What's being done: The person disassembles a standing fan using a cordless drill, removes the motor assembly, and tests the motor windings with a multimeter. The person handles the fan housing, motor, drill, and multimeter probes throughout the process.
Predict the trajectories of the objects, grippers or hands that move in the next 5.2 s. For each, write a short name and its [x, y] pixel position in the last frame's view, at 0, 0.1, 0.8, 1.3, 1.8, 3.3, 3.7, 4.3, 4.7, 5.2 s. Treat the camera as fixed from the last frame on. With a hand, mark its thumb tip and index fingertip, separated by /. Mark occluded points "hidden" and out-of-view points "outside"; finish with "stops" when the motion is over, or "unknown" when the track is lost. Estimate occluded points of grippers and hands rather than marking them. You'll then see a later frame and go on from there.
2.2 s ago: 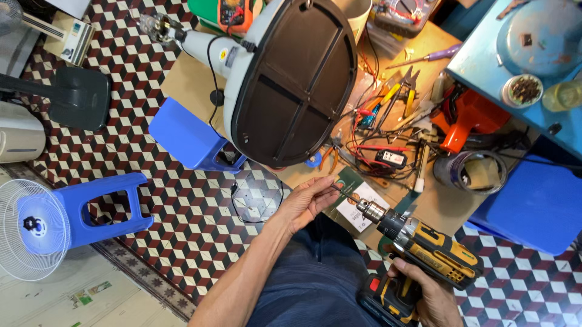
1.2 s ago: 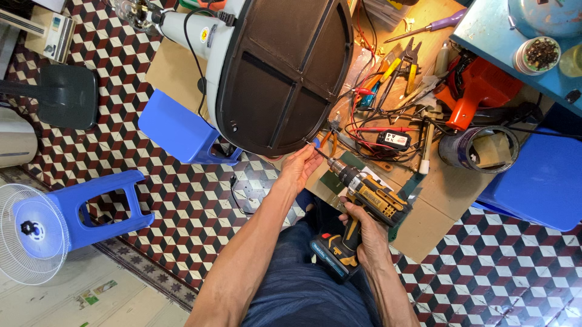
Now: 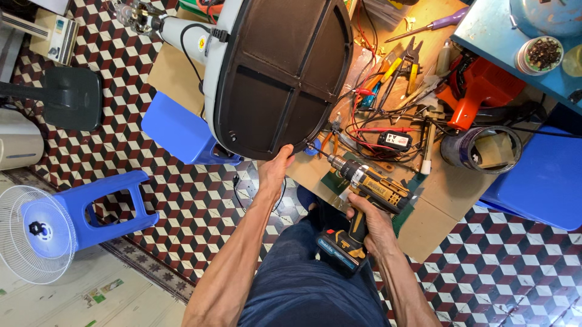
yellow and black cordless drill: [371, 193] [372, 193] [372, 187] [374, 186] [374, 185] [453, 222] [453, 197] [428, 175] [426, 151] [405, 104]
grey standing fan body with black-bottomed base and exposed motor: [247, 65] [248, 65] [249, 63] [248, 64] [249, 64] [240, 77] stops
left hand: [290, 146]/[287, 142] [291, 146]/[286, 142] [292, 147]/[278, 142] [290, 147]/[282, 141] [292, 148]/[281, 143] [487, 51]/[483, 38] [395, 75]/[397, 72] [357, 93]/[358, 96] [357, 79]/[360, 84] [337, 75]/[340, 76]
right hand: [352, 197]/[352, 196] [352, 195]/[352, 195] [352, 194]/[349, 189] [352, 192]/[351, 192] [353, 194]/[350, 193] [423, 212]/[443, 202] [421, 190]/[431, 178] [399, 179]/[405, 165] [397, 151]/[405, 142] [384, 106]/[381, 106]

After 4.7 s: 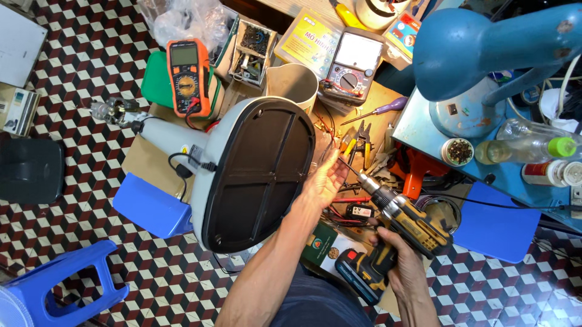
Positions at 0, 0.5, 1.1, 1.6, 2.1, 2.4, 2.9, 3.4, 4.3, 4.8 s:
yellow and black cordless drill: [407, 227] [381, 180] [380, 170] [382, 171] [384, 174] [381, 177] stops
grey standing fan body with black-bottomed base and exposed motor: [226, 165] [226, 165] [226, 165] [220, 160] [214, 164] [209, 165] [211, 162] stops
left hand: [335, 153]/[338, 155] [315, 141]/[318, 141] [310, 143]/[314, 143] [307, 117]/[307, 113] [297, 124]/[297, 113] [293, 134]/[298, 124] [296, 131]/[301, 121] stops
right hand: [382, 230]/[387, 216] [364, 185]/[360, 179] [362, 178]/[362, 170] [363, 180]/[356, 180] [365, 183]/[357, 184] [363, 185]/[359, 187] [359, 186]/[358, 187] [357, 188]/[351, 189] stops

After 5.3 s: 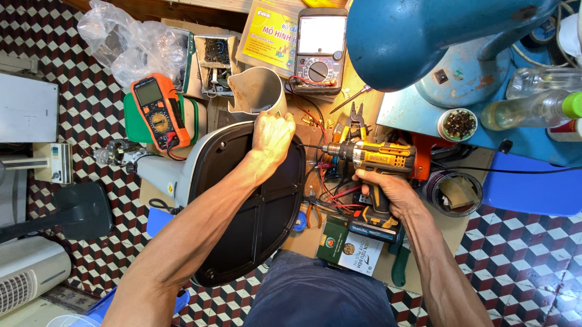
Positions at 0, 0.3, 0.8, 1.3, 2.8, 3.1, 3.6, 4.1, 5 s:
yellow and black cordless drill: [380, 162] [381, 164] [417, 210] [467, 273] hidden hidden hidden hidden [433, 265]
grey standing fan body with black-bottomed base and exposed motor: [205, 183] [205, 184] [208, 186] [217, 200] [220, 182] [229, 180] [231, 236] [131, 263] outside
left hand: [282, 132]/[285, 122] [283, 133]/[287, 119] [285, 128]/[288, 123] [328, 182]/[324, 167] [155, 139]/[174, 145] [162, 134]/[174, 136] [147, 159]/[159, 159] [140, 246]/[149, 231] outside/[96, 300]
right hand: [361, 176]/[357, 178] [361, 177]/[355, 178] [399, 226]/[394, 212] [455, 274]/[455, 261] [182, 205]/[198, 167] [205, 205]/[230, 171] [219, 256]/[231, 223] outside outside/[33, 317]

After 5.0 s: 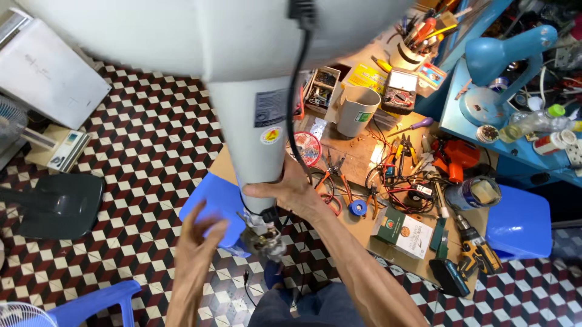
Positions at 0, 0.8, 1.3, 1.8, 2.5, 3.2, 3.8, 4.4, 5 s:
yellow and black cordless drill: [475, 253] [475, 253] [460, 257] [507, 281] [456, 135] [420, 119] [421, 119] [418, 111] [412, 120]
grey standing fan body with black-bottomed base and exposed motor: [246, 77] [255, 58] [324, 69] [324, 58] [317, 81] [332, 68] stops
left hand: [226, 224]/[203, 206] [344, 122]/[321, 112] [388, 121]/[359, 109] [381, 114]/[354, 101] [383, 131]/[365, 115] [389, 120]/[374, 105] [389, 118]/[368, 101] [389, 119]/[360, 93] [383, 120]/[361, 96]
right hand: [244, 191]/[250, 149] [467, 231]/[464, 230] [440, 262]/[445, 264] [476, 291]/[483, 291] [429, 154]/[432, 140] [406, 148]/[407, 141] [405, 151]/[407, 141] [403, 144]/[406, 135] [403, 151]/[397, 127]

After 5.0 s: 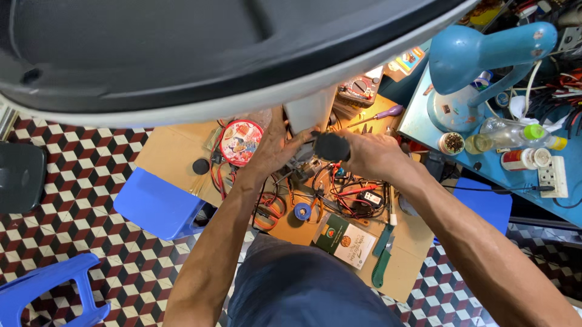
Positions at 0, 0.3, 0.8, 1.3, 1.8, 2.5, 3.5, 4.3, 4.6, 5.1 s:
yellow and black cordless drill: [333, 147] [332, 140] [335, 139] [347, 145] [435, 216] [416, 244] [398, 245] stops
grey standing fan body with black-bottomed base and exposed motor: [250, 62] [259, 60] [255, 54] [256, 55] [215, 48] [215, 24] [207, 53] [208, 53] [218, 51] [215, 46]
left hand: [316, 132]/[295, 96] [314, 130]/[292, 95] [315, 130]/[291, 93] [312, 130]/[293, 99] [301, 131]/[285, 102] [296, 125]/[279, 92] [303, 125]/[286, 97] [302, 125]/[284, 104] [305, 125]/[285, 97] [303, 123]/[287, 95]
right hand: [343, 166]/[343, 133] [336, 162]/[344, 141] [339, 161]/[347, 142] [342, 162]/[352, 153] [405, 220]/[407, 210] [399, 242]/[388, 243] [327, 150]/[325, 146] [326, 151]/[325, 151] [323, 148]/[326, 145] [331, 134]/[330, 130]

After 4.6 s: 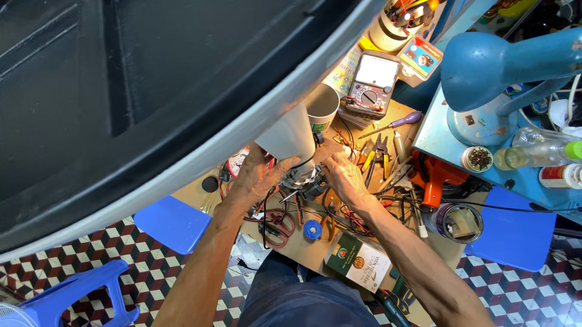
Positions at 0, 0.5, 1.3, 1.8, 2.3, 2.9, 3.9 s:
grey standing fan body with black-bottomed base and exposed motor: [200, 95] [196, 92] [172, 93] [179, 74] [176, 78] [159, 82] [155, 84]
left hand: [298, 162]/[276, 131] [295, 161]/[278, 130] [292, 152]/[270, 134] [285, 137]/[273, 134] [273, 139]/[261, 135] stops
right hand: [326, 169]/[328, 167] [333, 156]/[331, 153] [344, 166]/[342, 165] [375, 179]/[375, 178] [369, 154]/[368, 147] [360, 130]/[363, 129] [311, 174]/[311, 173]

